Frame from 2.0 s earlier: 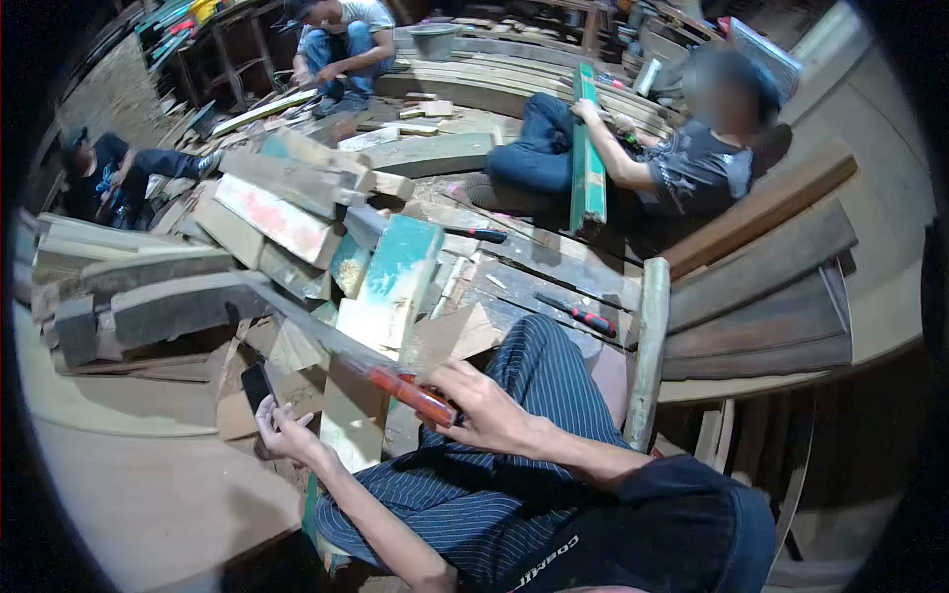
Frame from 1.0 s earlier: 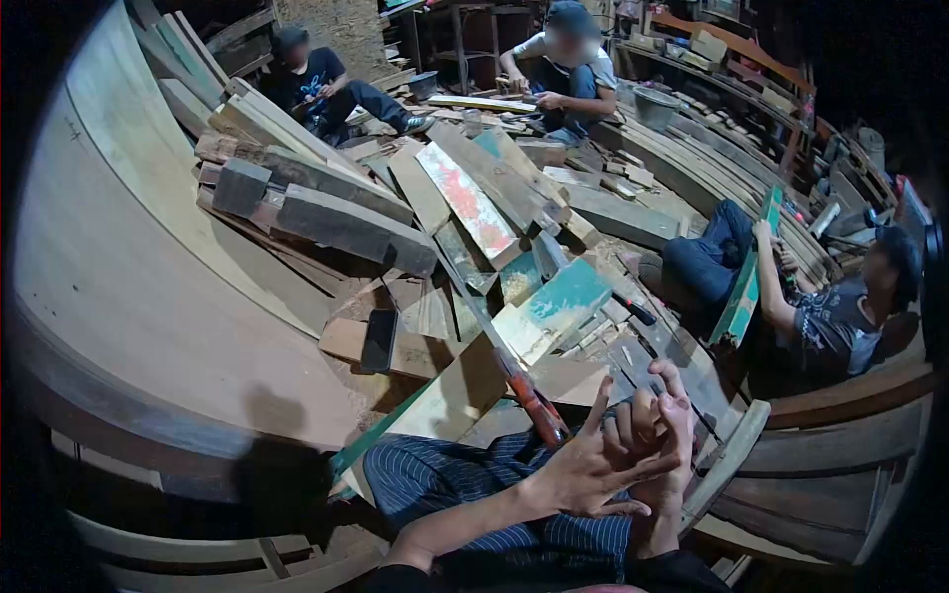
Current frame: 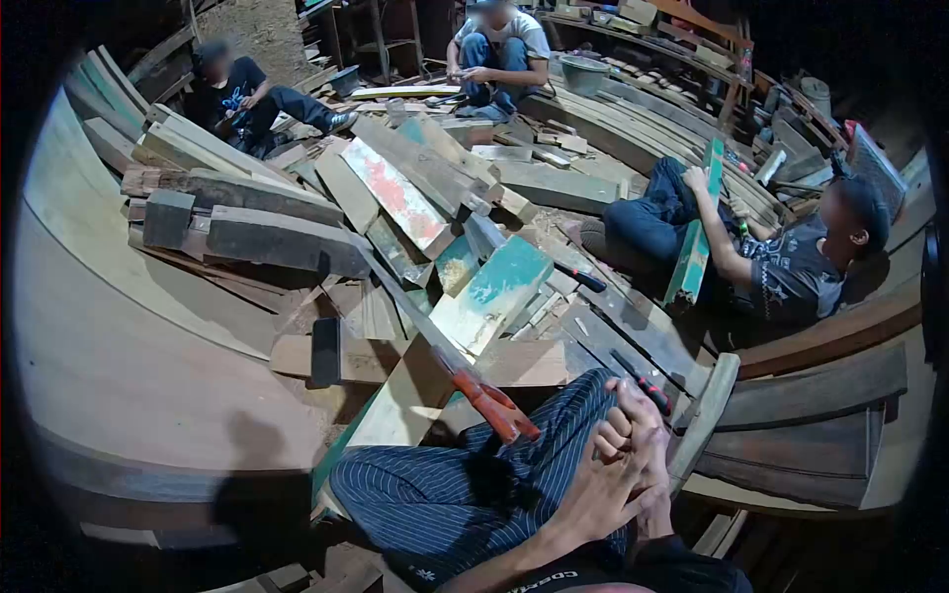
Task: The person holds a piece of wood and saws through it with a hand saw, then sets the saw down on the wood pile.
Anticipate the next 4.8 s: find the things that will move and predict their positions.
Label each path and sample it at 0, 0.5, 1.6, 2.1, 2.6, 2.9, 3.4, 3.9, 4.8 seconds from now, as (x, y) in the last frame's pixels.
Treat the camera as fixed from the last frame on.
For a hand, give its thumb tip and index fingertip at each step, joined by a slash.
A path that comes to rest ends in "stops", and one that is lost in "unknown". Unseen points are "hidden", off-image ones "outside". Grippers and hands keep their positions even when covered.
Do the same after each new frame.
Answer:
left hand: (661, 488)/(656, 427) (632, 470)/(638, 458) (651, 500)/(646, 450) (624, 457)/(644, 426) (627, 460)/(631, 407) (635, 458)/(617, 395) (620, 494)/(594, 414) (636, 484)/(630, 416) (536, 429)/(527, 427)
right hand: (628, 379)/(610, 387) (697, 414)/(661, 370) (669, 391)/(618, 412) (740, 382)/(708, 357) (665, 415)/(661, 403) (572, 489)/(596, 433) (594, 488)/(572, 472) (611, 483)/(591, 464) (594, 468)/(614, 437)

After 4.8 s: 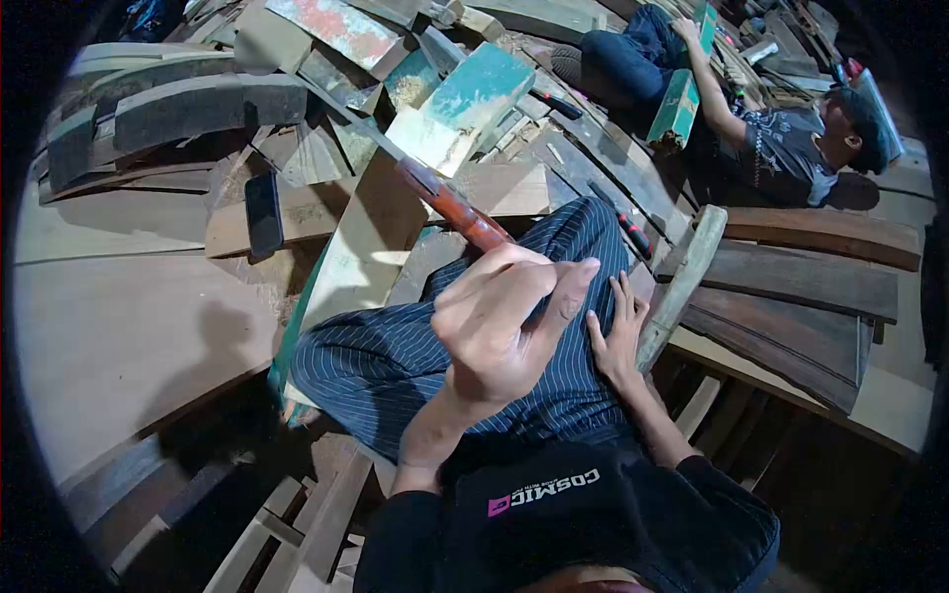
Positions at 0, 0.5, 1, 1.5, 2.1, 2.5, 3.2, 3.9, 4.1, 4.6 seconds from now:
hand saw with red-brown handle: (406, 166) (406, 166) (406, 166) (411, 167) (382, 132) (380, 142) (456, 156) (397, 137) (402, 136) (405, 133)
left hand: (584, 268)/(571, 265) (571, 261)/(566, 246) (287, 206)/(313, 194) (349, 198)/(348, 214) (356, 195)/(352, 210) (363, 197)/(352, 202) (365, 199)/(347, 202) (363, 199)/(356, 207) stops
right hand: (593, 315)/(615, 279) (593, 314)/(614, 278) (574, 329)/(577, 260) (495, 267)/(504, 225) (441, 196)/(436, 163) (443, 225)/(442, 175) (532, 254)/(539, 229) (448, 220)/(461, 193) (457, 224)/(469, 202) (482, 216)/(496, 215)

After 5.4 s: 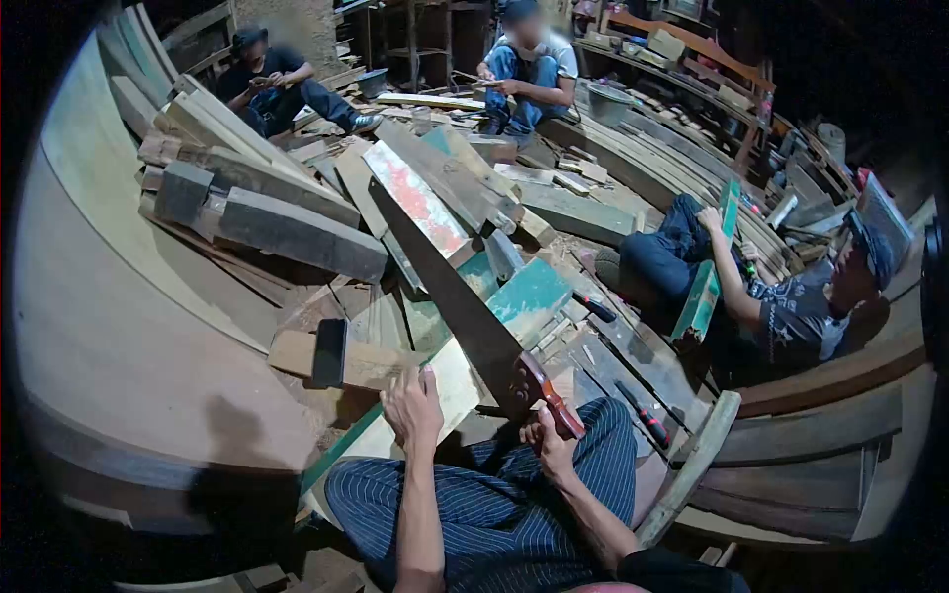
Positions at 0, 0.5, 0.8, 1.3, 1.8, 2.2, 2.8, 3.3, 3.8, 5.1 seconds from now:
hand saw with red-brown handle: (474, 326) (484, 340) (478, 347) (456, 354) (462, 356) (461, 356) (472, 360) (474, 361) (466, 340) (465, 326)
left hand: (426, 369)/(418, 373) (430, 368)/(419, 370) (429, 368)/(419, 372) (421, 372)/(415, 374) (427, 381)/(417, 371) (419, 376)/(414, 372) (425, 370)/(418, 371) (426, 370)/(419, 374) (393, 366)/(388, 360) unknown
right hand: (539, 408)/(537, 407) (526, 416)/(525, 409) (506, 428)/(516, 417) (487, 451)/(492, 433) (489, 450)/(494, 434) (486, 447)/(493, 433) (501, 440)/(506, 431) (503, 440)/(506, 432) (504, 438)/(508, 432) (512, 437)/(517, 432)

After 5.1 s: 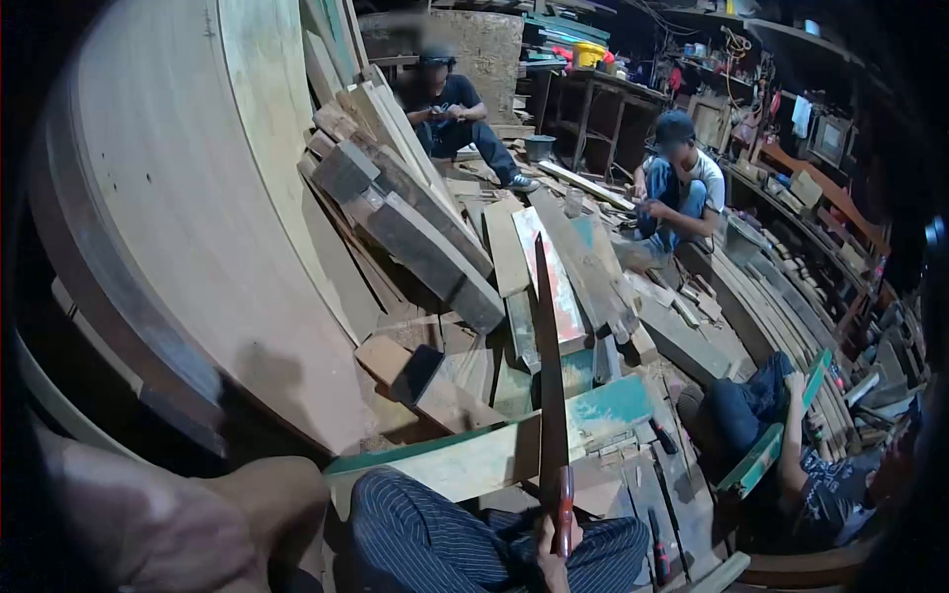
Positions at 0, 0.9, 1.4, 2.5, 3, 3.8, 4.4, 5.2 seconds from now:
hand saw with red-brown handle: (553, 408) (548, 419) (554, 432) (556, 405) stops

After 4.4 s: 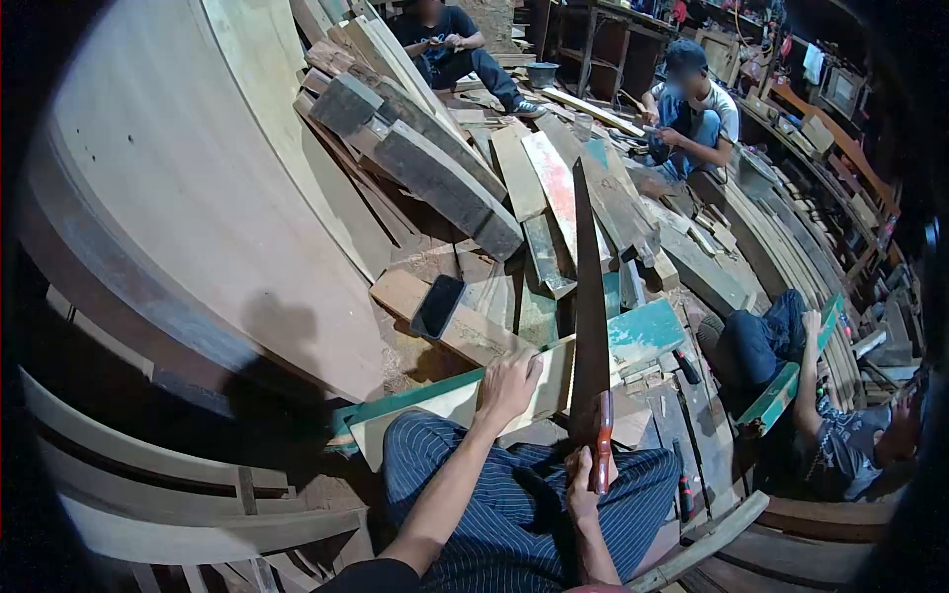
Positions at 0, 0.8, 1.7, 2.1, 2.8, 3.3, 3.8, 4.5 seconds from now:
hand saw with red-brown handle: (592, 334) (592, 334) (590, 334) (591, 333) (602, 356) (609, 395) (592, 365) (601, 370)
left hand: (540, 359)/(534, 354) (539, 360)/(532, 357) (539, 359)/(534, 352) (540, 360)/(532, 359) (542, 358)/(527, 365) (542, 356)/(525, 366) (536, 359)/(529, 360) (517, 353)/(512, 354)
right hand: (583, 449)/(584, 451) (586, 449)/(582, 452) (585, 449)/(581, 453) (584, 448)/(580, 454) (623, 426)/(623, 423) (633, 483)/(644, 484) (607, 432)/(620, 425) (618, 455)/(630, 448)

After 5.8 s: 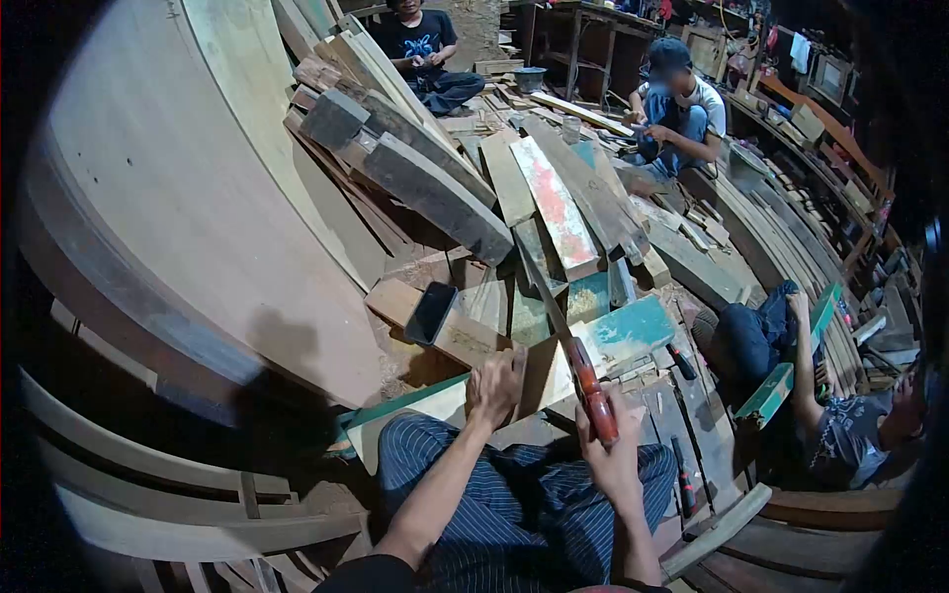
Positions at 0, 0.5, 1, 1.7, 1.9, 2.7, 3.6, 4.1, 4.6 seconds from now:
hand saw with red-brown handle: (566, 338) (568, 333) (569, 334) (585, 350) stops
left hand: (521, 352)/(510, 369) (522, 350)/(509, 360) (520, 350)/(509, 365) (524, 350)/(506, 360) (523, 349)/(506, 357) (431, 278)/(418, 293) (416, 350)/(427, 330) (415, 351)/(423, 340) (431, 358)/(437, 344)

